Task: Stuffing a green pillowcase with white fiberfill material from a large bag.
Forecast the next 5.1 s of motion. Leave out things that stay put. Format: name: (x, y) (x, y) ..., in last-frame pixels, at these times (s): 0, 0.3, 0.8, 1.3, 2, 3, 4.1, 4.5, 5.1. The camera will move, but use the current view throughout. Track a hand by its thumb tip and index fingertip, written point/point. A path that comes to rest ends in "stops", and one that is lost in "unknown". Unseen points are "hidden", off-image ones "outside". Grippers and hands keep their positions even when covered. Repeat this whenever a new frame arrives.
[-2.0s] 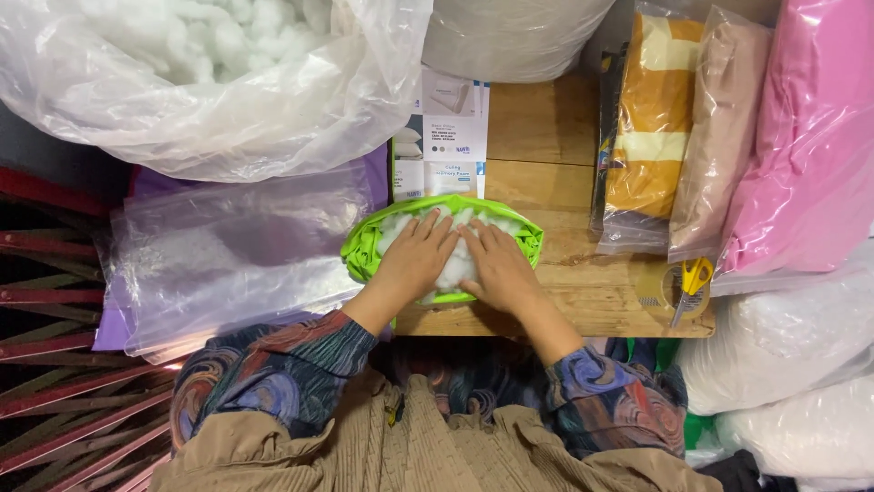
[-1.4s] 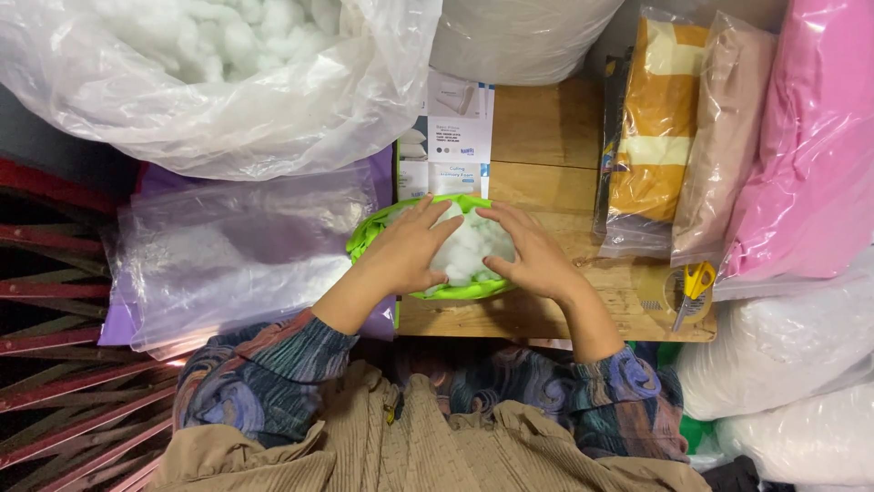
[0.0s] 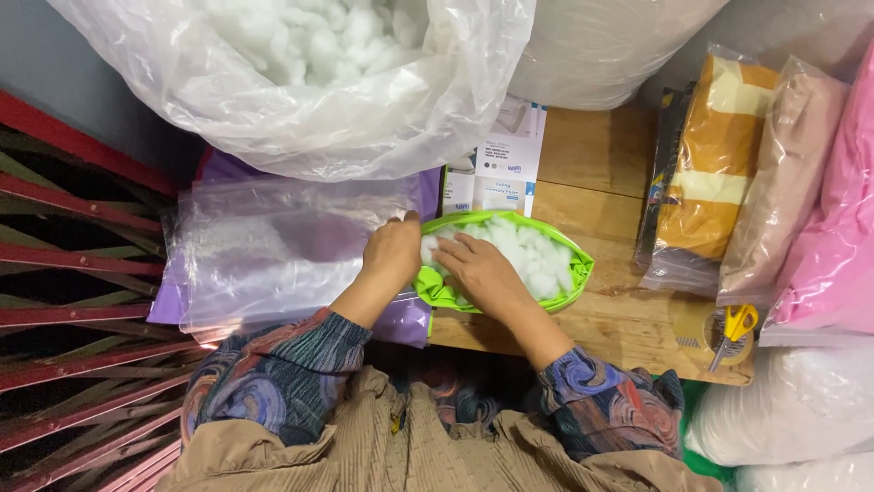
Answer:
green pillowcase: (500, 262) (500, 262) (500, 262) (482, 258) (481, 257) (486, 266) (477, 255) stops
left hand: (407, 245)/(409, 225) (408, 249)/(406, 247) (474, 249)/(475, 238) (457, 252)/(459, 252) (486, 268)/(497, 238) (477, 285)/(480, 265) (483, 239)/(476, 236) (390, 131)/(391, 117) outside
right hand: (448, 278)/(434, 251) (449, 270)/(437, 254) (525, 264)/(523, 241) (523, 277)/(507, 256) (567, 275)/(564, 260) (518, 297)/(509, 266) (493, 233)/(471, 214) (417, 149)/(407, 136) outside

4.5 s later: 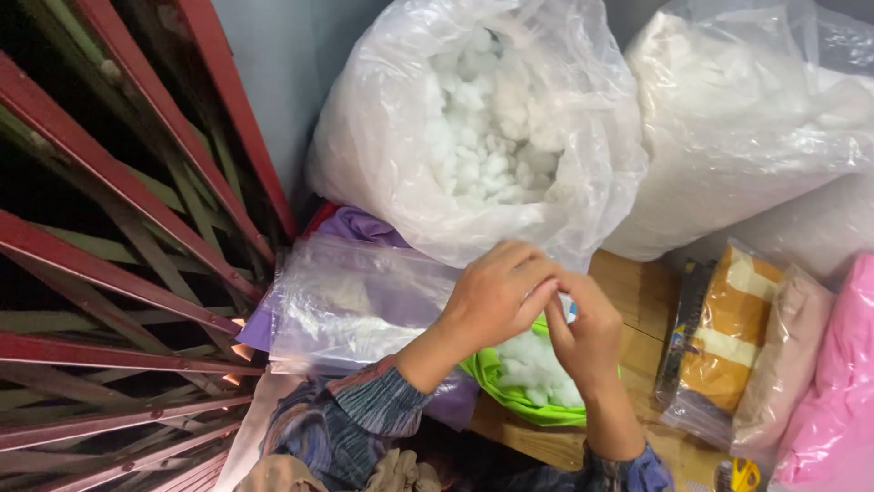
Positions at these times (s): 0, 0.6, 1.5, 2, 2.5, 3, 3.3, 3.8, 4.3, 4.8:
handful of white fiberfill: hidden hidden (486, 136) (484, 134) (535, 128) (632, 272) (633, 360) (597, 347) (601, 358) (589, 354)
left hand: (555, 283)/(556, 274) (481, 107)/(446, 71) (512, 210)/(515, 202) (467, 110)/(456, 103) (504, 151)/(497, 145) (556, 250)/(550, 238) (547, 303)/(551, 295) (591, 356)/(577, 330) (611, 392)/(579, 327) (566, 345)/(557, 330)
right hand: (547, 290)/(545, 280) (505, 131)/(517, 74) (514, 171)/(516, 157) (506, 106)/(512, 102) (546, 133)/(530, 129) (662, 244)/(646, 250) (667, 326)/(660, 337) (592, 350)/(589, 349) (638, 351)/(607, 349) (625, 363)/(621, 358)

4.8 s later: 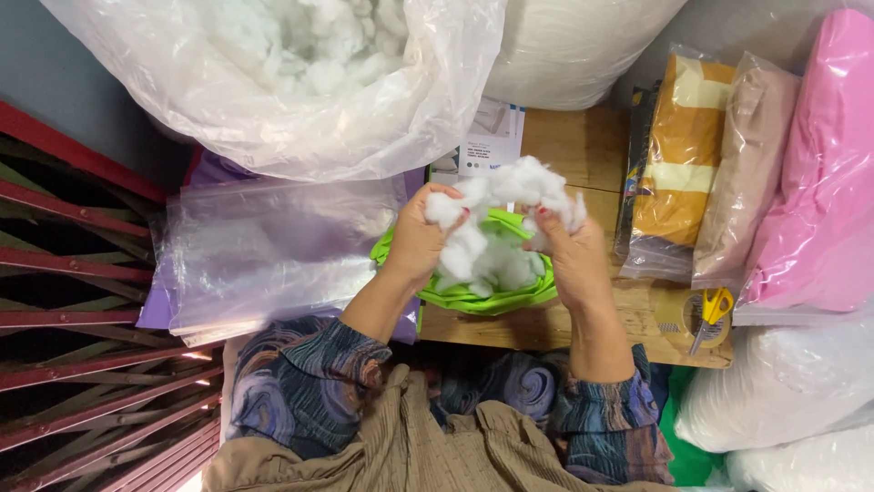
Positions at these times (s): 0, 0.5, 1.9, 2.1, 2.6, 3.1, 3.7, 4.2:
handful of white fiberfill: (500, 212) (468, 229) (491, 227) (494, 224) (477, 236) (477, 228) (496, 238) (480, 239)
left hand: (473, 211)/(461, 197) (466, 229)/(456, 216) (460, 229)/(457, 220) (453, 225)/(447, 209) (488, 259)/(476, 206) (462, 228)/(453, 218) (456, 230)/(452, 221) (460, 240)/(461, 223)
right hand: (540, 209)/(539, 205) (453, 267)/(473, 223) (500, 250)/(507, 237) (519, 265)/(522, 243) (495, 258)/(496, 262) (514, 243)/(499, 235) (532, 262)/(516, 235) (494, 265)/(499, 246)

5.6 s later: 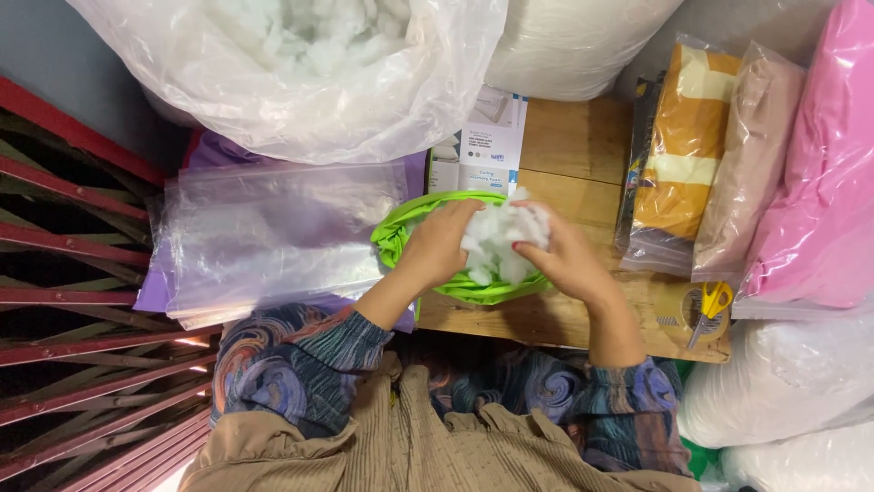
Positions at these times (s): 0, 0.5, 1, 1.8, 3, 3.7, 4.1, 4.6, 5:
handful of white fiberfill: (500, 236) (473, 241) (497, 235) (501, 233) (491, 232) (505, 217) (502, 222) (516, 226) (493, 228)
left hand: (460, 246)/(483, 208) (442, 239)/(450, 226) (458, 235)/(479, 207) (471, 246)/(485, 210) (461, 249)/(474, 227) (475, 231)/(489, 205) (484, 238)/(486, 211) (464, 230)/(473, 206) (479, 235)/(482, 223)
right hand: (513, 256)/(513, 204) (499, 257)/(492, 234) (521, 238)/(528, 219) (521, 227)/(532, 210) (518, 262)/(516, 243) (510, 237)/(511, 222) (489, 248)/(502, 203) (548, 229)/(551, 220) (494, 243)/(502, 221)

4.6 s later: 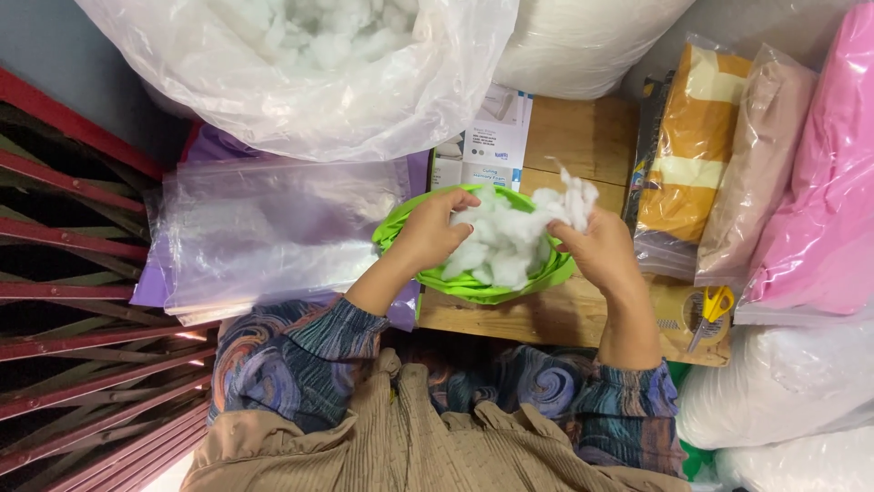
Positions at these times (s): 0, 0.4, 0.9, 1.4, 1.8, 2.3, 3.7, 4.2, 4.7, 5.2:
handful of white fiberfill: (522, 227) (498, 229) (500, 230) (549, 227) (503, 232) (493, 236) hidden hidden hidden hidden
left hand: (469, 231)/(478, 206) (484, 236)/(487, 224) (470, 247)/(464, 236) (500, 260)/(504, 227) (472, 247)/(465, 209) (471, 263)/(474, 210) (481, 264)/(484, 244) (472, 266)/(476, 236) (465, 250)/(466, 234) (451, 262)/(458, 243)
right hand: (553, 231)/(557, 221) (498, 244)/(507, 222) (513, 243)/(522, 228) (551, 224)/(554, 210) (504, 244)/(509, 237) (502, 260)/(518, 233) (511, 294)/(497, 272) (520, 274)/(508, 250) (489, 255)/(492, 221) (503, 275)/(512, 241)

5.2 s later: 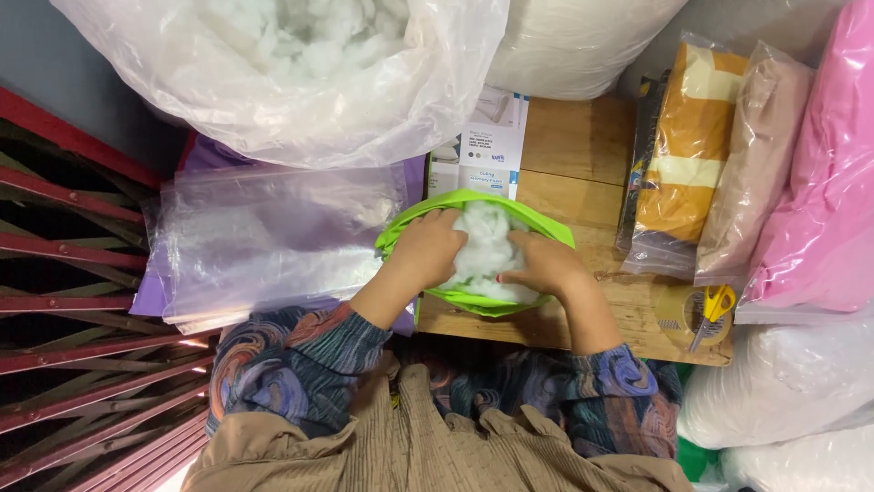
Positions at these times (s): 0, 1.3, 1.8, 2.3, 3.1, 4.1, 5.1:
left hand: (449, 264)/(456, 245) (481, 263)/(475, 250) (451, 257)/(451, 218) (478, 270)/(481, 212) (469, 268)/(474, 212) (335, 25)/outside outside
right hand: (501, 276)/(510, 242) (491, 250)/(489, 202) (472, 238)/(475, 204) (510, 219)/(510, 192) (492, 275)/(494, 211) (328, 16)/outside outside

